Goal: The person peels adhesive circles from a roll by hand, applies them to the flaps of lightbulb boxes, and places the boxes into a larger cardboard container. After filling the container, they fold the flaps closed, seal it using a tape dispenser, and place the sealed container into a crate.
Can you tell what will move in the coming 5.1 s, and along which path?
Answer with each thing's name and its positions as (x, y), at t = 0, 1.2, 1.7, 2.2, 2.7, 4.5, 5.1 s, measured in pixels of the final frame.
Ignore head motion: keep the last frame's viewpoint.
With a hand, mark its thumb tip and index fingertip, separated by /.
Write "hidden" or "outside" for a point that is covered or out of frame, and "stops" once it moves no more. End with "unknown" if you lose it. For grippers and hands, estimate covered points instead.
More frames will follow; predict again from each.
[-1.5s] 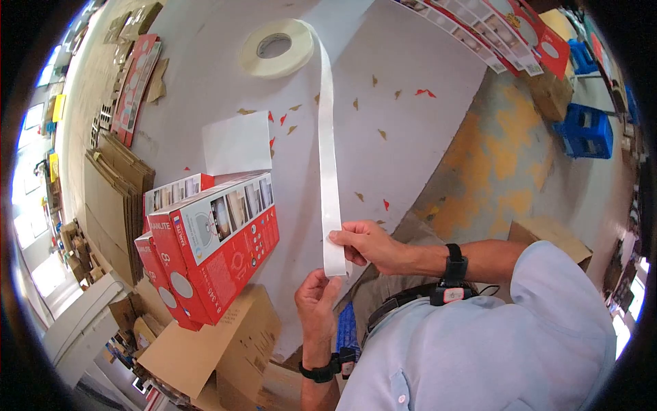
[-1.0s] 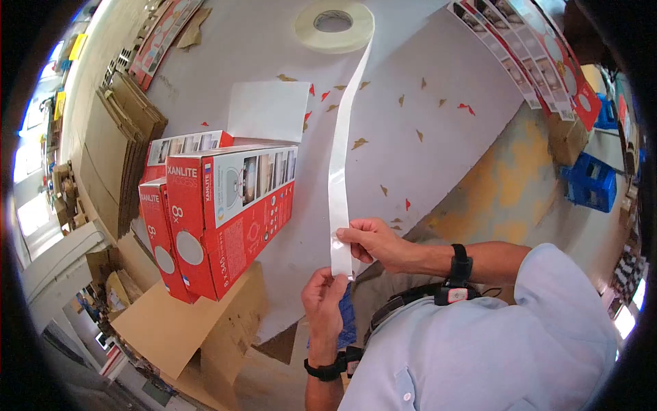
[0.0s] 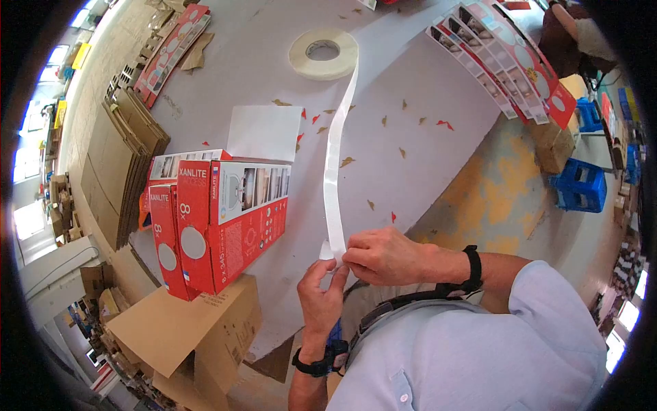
roll of adhesive circles with white backing strip: (333, 159) (360, 165) (348, 161) (368, 152) (368, 155) hidden hidden
left hand: (344, 267)/(338, 264) (357, 283)/(355, 278) (351, 281)/(349, 274) (349, 268)/(344, 256) (358, 264)/(347, 251) unknown
right hand: (355, 266)/(354, 260) (373, 265)/(372, 265) (349, 225)/(346, 223) (339, 222)/(335, 219) (338, 225)/(333, 222) unknown

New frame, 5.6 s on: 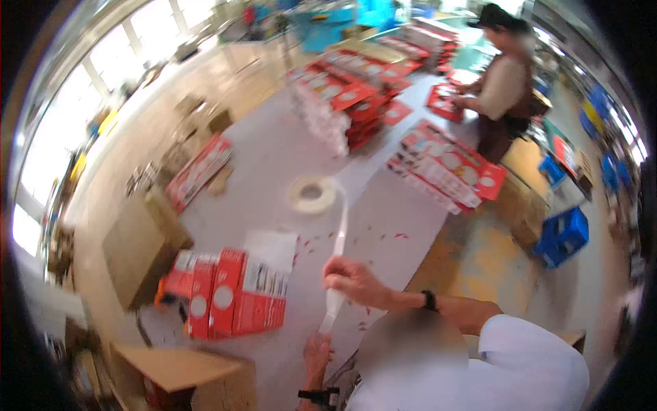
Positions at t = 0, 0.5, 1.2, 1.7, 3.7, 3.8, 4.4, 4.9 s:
red Xanlite lightbulb box: (246, 295) (246, 295) (246, 295) (246, 295) (246, 295) (255, 290) (276, 327) (280, 325)
left hand: (320, 335)/(319, 337) (276, 354)/(305, 357) (282, 358)/(283, 358) (284, 353)/(286, 354) unknown
right hand: (327, 283)/(326, 283) (311, 347)/(312, 349) (298, 350)/(295, 346) (298, 349)/(301, 349) unknown

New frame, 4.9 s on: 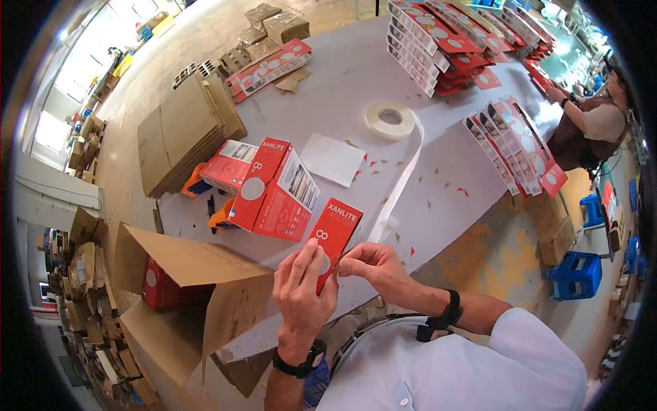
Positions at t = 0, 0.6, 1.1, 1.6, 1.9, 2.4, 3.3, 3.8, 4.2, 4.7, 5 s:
red Xanlite lightbulb box: (331, 236) (329, 234) (328, 234) (325, 235) (336, 229) (356, 249) (132, 274) (103, 310) (162, 298) (177, 294) (177, 294)
left hand: (330, 274)/(321, 250) (331, 276)/(326, 260) (331, 277)/(330, 263) (338, 277)/(332, 263) (339, 267)/(328, 266) (317, 330)/(303, 328) (172, 368)/(150, 361) (168, 370)/(153, 361) (172, 369)/(160, 361) (182, 377)/(174, 366) (271, 350)/(269, 348)
right hand: (344, 263)/(340, 265) (341, 262)/(337, 264) (342, 262)/(338, 265) (341, 258)/(347, 265) (369, 257)/(376, 238) (369, 274)/(339, 243) (110, 330)/(66, 269) (93, 346)/(60, 322) (153, 299)/(130, 293) (127, 307)/(117, 294) (342, 214)/(346, 220)

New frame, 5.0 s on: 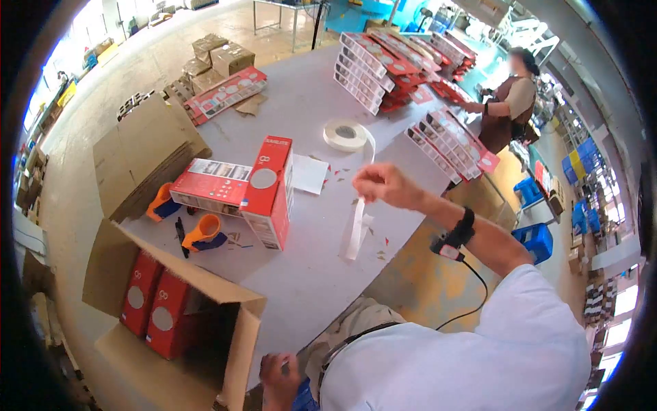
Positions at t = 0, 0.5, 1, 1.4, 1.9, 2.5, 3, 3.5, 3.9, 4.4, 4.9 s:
roll of adhesive circles with white backing strip: (368, 164) (373, 179) (375, 169) (385, 169) (387, 175) (387, 177) (386, 181) (386, 170) (381, 164) (381, 162) (384, 172)
left hand: (291, 360)/(289, 358) (353, 260)/(345, 250) (374, 228)/(369, 229) (379, 228)/(374, 229) (373, 226)/(370, 226) (373, 228)/(369, 229) (377, 235)/(373, 235) (378, 238)/(374, 239) (380, 235)/(376, 235) (375, 219)/(372, 219) (377, 228)/(374, 228)
right hand: (357, 185)/(359, 191) (378, 224)/(378, 226) (379, 215)/(377, 224) (375, 202)/(370, 207) (371, 207)/(371, 213) (376, 207)/(374, 213) (374, 220)/(373, 226) (377, 218)/(376, 225) (382, 203)/(380, 211) (381, 203)/(382, 215) (378, 215)/(382, 223)

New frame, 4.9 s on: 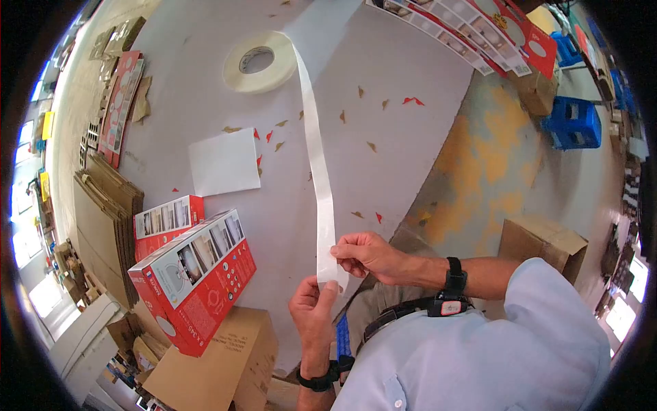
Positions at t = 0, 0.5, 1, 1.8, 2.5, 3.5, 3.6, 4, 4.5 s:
roll of adhesive circles with white backing strip: (318, 164) (310, 173) (296, 169) (312, 169) (305, 175) (314, 174) (314, 175) (308, 182) (302, 186)
left hand: (331, 283)/(329, 277) (330, 286)/(328, 280) (333, 285)/(329, 278) (347, 291)/(342, 288) (339, 288)/(334, 282) (347, 296)/(343, 288) (346, 297)/(343, 288) (334, 298)/(333, 288) (335, 295)/(332, 286)
right hand: (333, 250)/(343, 260) (339, 258)/(343, 255) (347, 281)/(343, 277) (353, 284)/(352, 281) (349, 286)/(346, 283) (359, 289)/(358, 286) (356, 289)/(357, 286) (353, 276)/(350, 276) (347, 292)/(350, 288)

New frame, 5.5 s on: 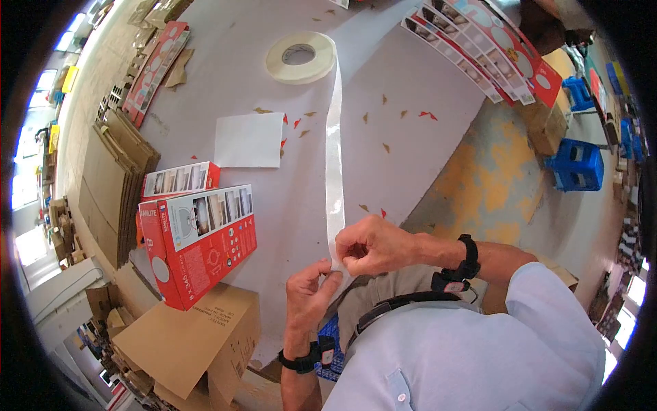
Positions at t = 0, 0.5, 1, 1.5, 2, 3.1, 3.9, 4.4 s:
roll of adhesive circles with white backing strip: (334, 159) (325, 164) (339, 162) (328, 161) (326, 157) (327, 151) (330, 129) (332, 135)
left hand: (338, 275)/(339, 266) (321, 272)/(324, 263) (324, 266)/(328, 258) (329, 265)/(329, 257) (335, 266)/(334, 259) (336, 275)/(338, 267) (335, 248)/(322, 232) (341, 245)/(327, 232)
right hand: (348, 266)/(349, 263) (349, 238)/(350, 245) (336, 237)/(342, 250) (351, 238)/(354, 242) (348, 258)/(347, 256) (346, 208)/(340, 205) (307, 208)/(301, 207) (304, 222)/(301, 215)

